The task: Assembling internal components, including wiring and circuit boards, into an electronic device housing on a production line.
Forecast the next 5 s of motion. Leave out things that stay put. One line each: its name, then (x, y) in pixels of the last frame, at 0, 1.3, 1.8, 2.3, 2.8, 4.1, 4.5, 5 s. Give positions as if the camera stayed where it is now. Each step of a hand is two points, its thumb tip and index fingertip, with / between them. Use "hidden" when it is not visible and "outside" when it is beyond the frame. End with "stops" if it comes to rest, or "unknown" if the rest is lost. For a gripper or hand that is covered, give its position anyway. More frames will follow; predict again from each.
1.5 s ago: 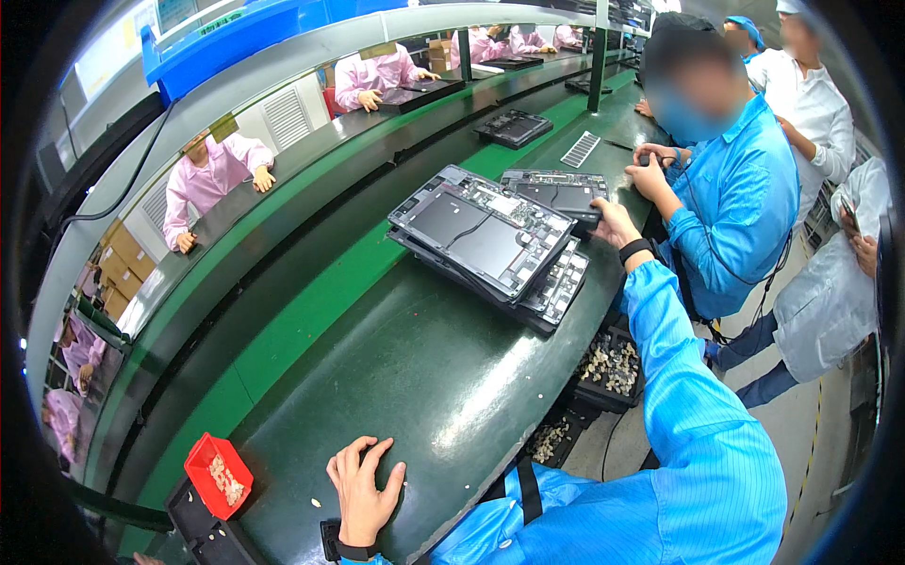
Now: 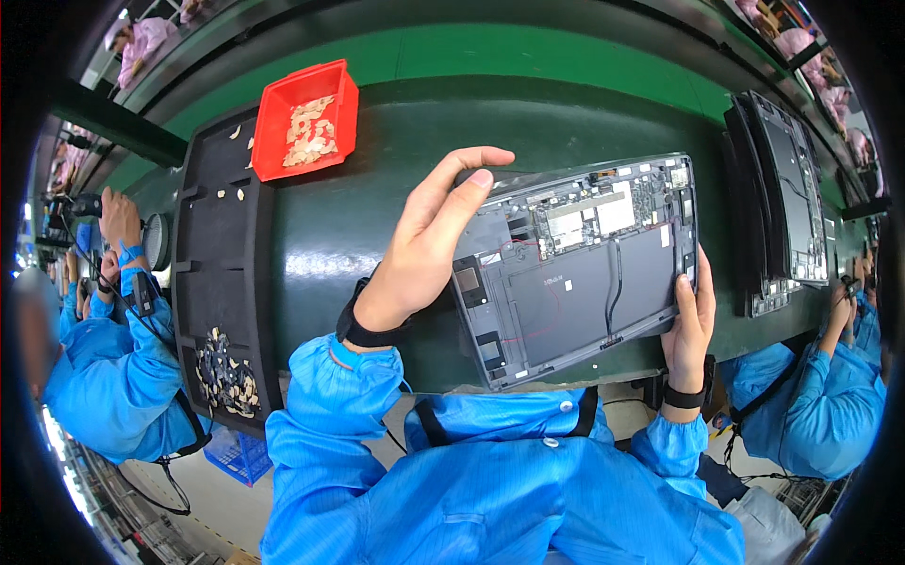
open gray tablet housing with circuit board: (577, 268) (576, 263) (577, 269) (603, 252) (607, 235) (601, 256) (604, 245) (603, 232)
left hand: (481, 176)/(507, 163) (481, 193)/(489, 164) (492, 187)/(495, 154) (528, 230)/(500, 166) (488, 310)/(487, 255) (458, 391)/(470, 366) (374, 230)/(387, 212) (259, 251)/(248, 223)
right hand: (682, 279)/(688, 243) (675, 279)/(681, 241) (680, 278)/(690, 234) (710, 265)/(713, 232) (716, 268)/(707, 245) (715, 285)/(696, 276) (717, 283)/(697, 269) (716, 274)/(698, 252)

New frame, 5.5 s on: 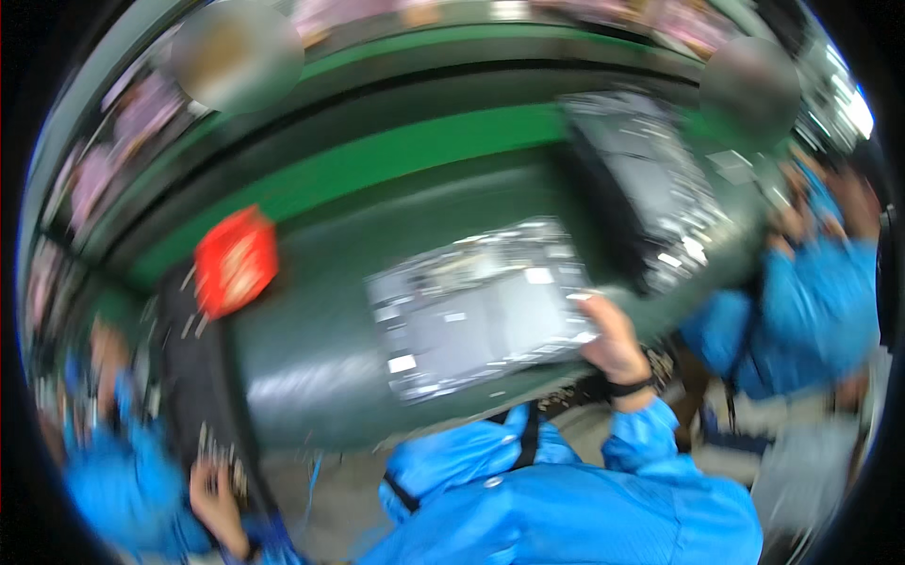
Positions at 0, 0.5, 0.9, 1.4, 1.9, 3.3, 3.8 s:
open gray tablet housing with circuit board: (481, 308) (483, 257) stops
small black component with cable: hidden (236, 376) (307, 315) (405, 241) (424, 248) (392, 272) (428, 243)
left hand: (222, 465)/(217, 463) (217, 390)/(206, 378) (403, 258)/(398, 250) (400, 267)/(396, 249) (407, 261)/(401, 245) (382, 264)/(387, 255) (228, 250)/(218, 232)
right hand: (592, 302)/(579, 296) (563, 290)/(553, 279) (426, 261)/(441, 279) (415, 252)/(399, 225) (438, 249)/(428, 237) (411, 277)/(390, 257) (441, 247)/(427, 246)

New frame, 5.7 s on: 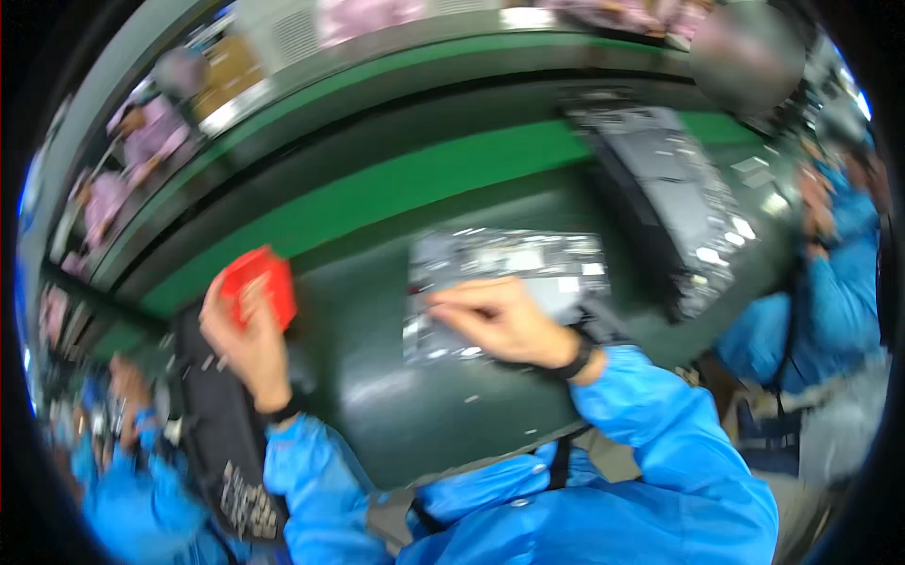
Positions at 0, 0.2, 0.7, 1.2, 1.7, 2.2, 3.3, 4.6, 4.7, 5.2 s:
open gray tablet housing with circuit board: (506, 285) (506, 285) (506, 285) (514, 301) (520, 385) (538, 387) stops
small black component with cable: (423, 298) (419, 290) (411, 271) (557, 220) (623, 347) (607, 302) (604, 308) (589, 326) stops
left hand: (253, 290)/(220, 272) (374, 302)/(382, 302) (399, 284)/(425, 294) (505, 272)/(499, 222) (501, 368)/(489, 327) (516, 355)/(535, 328) (523, 357)/(541, 328) (524, 361)/(541, 335) (524, 361)/(541, 335) (522, 358)/(542, 326)
right hand: (445, 317)/(432, 301) (421, 327)/(403, 306) (435, 280)/(414, 274) (551, 232)/(533, 215) (593, 335)/(591, 330) (573, 290)/(572, 289) (569, 302)/(573, 303) (557, 321)/(560, 326) stops

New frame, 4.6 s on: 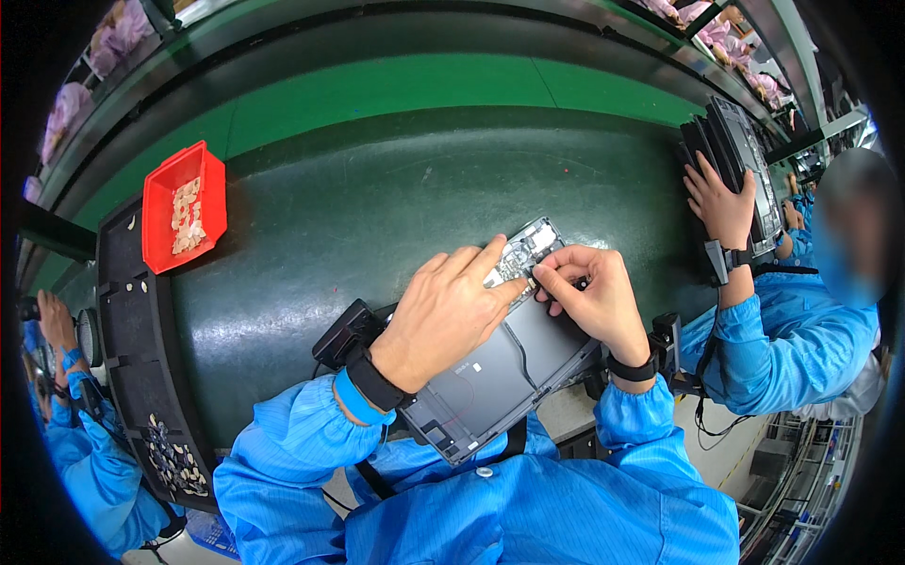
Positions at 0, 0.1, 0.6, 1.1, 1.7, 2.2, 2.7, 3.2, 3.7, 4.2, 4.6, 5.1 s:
open gray tablet housing with circuit board: (498, 343) (498, 343) (498, 343) (496, 343) (495, 343) (498, 340) (498, 337) (501, 339) (501, 339) (486, 326) (482, 325) (495, 330)
left hand: (497, 309)/(522, 283) (497, 309)/(521, 283) (496, 306)/(526, 273) (495, 300)/(515, 275) (498, 304)/(519, 277) (497, 297)/(517, 275) (569, 296)/(568, 282) (557, 300)/(558, 288) (561, 300)/(564, 288) (550, 389)/(553, 298) (550, 382)/(540, 278) (556, 394)/(549, 305)
right hand: (540, 271)/(541, 276) (540, 271)/(540, 277) (539, 270)/(540, 275) (539, 271)/(538, 276) (539, 270)/(539, 277) (557, 265)/(557, 269) (590, 252)/(575, 245) (610, 246)/(594, 237) (604, 249)/(588, 241) (563, 273)/(569, 268) (572, 270)/(585, 277) (571, 270)/(565, 274)

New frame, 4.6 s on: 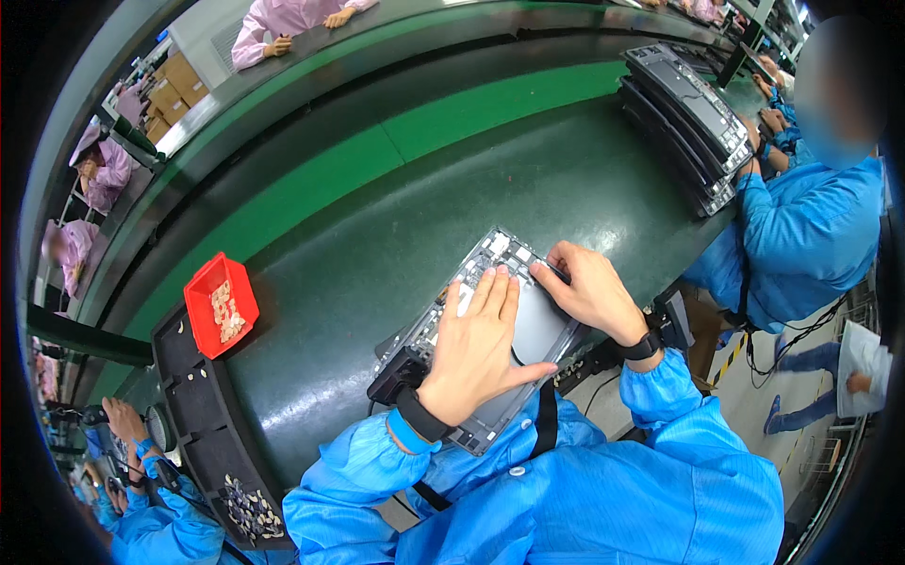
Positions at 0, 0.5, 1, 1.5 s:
open gray tablet housing with circuit board: (481, 336) (493, 337) (494, 343) (530, 259)
left hand: (551, 367)/(510, 280) (558, 376)/(523, 300) (558, 380)/(529, 305) (556, 369)/(556, 272)
right hand: (539, 264)/(559, 265) (538, 264)/(541, 269) (530, 278)/(530, 265) (620, 212)/(609, 196)

